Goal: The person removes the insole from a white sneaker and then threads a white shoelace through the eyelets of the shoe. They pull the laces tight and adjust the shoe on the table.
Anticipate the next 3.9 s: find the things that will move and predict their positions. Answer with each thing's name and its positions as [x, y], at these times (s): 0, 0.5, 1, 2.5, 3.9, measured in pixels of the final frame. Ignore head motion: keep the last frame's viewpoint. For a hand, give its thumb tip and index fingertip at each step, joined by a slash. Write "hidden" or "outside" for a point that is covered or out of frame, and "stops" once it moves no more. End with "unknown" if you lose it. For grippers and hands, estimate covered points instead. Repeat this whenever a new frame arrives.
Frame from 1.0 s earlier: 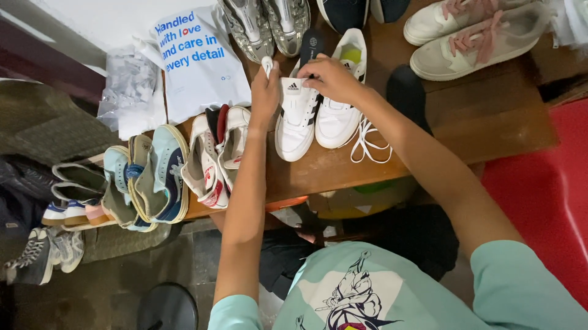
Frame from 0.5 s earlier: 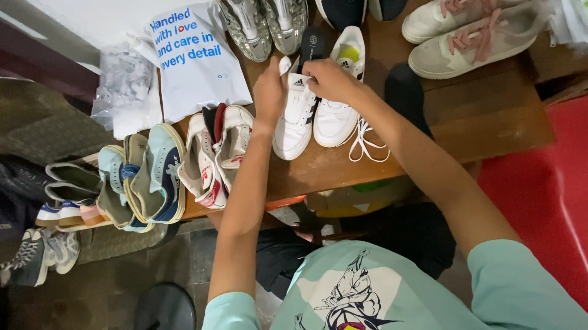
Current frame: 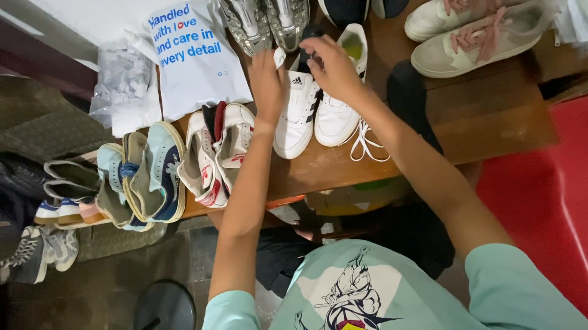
white sneaker with black stripes and black insole: [296, 115] [296, 115] [298, 108] [291, 90] [485, 104]
bundled white shoelace: [279, 58] [301, 50] [317, 44] hidden hidden
left hand: [279, 63]/[280, 54] [292, 63]/[298, 51] [285, 80]/[269, 64] [305, 132]/[266, 104] [421, 168]/[423, 133]
right hand: [312, 62]/[299, 47] [296, 51]/[293, 46] [315, 35]/[317, 34] [345, 81]/[344, 64] [466, 117]/[504, 99]

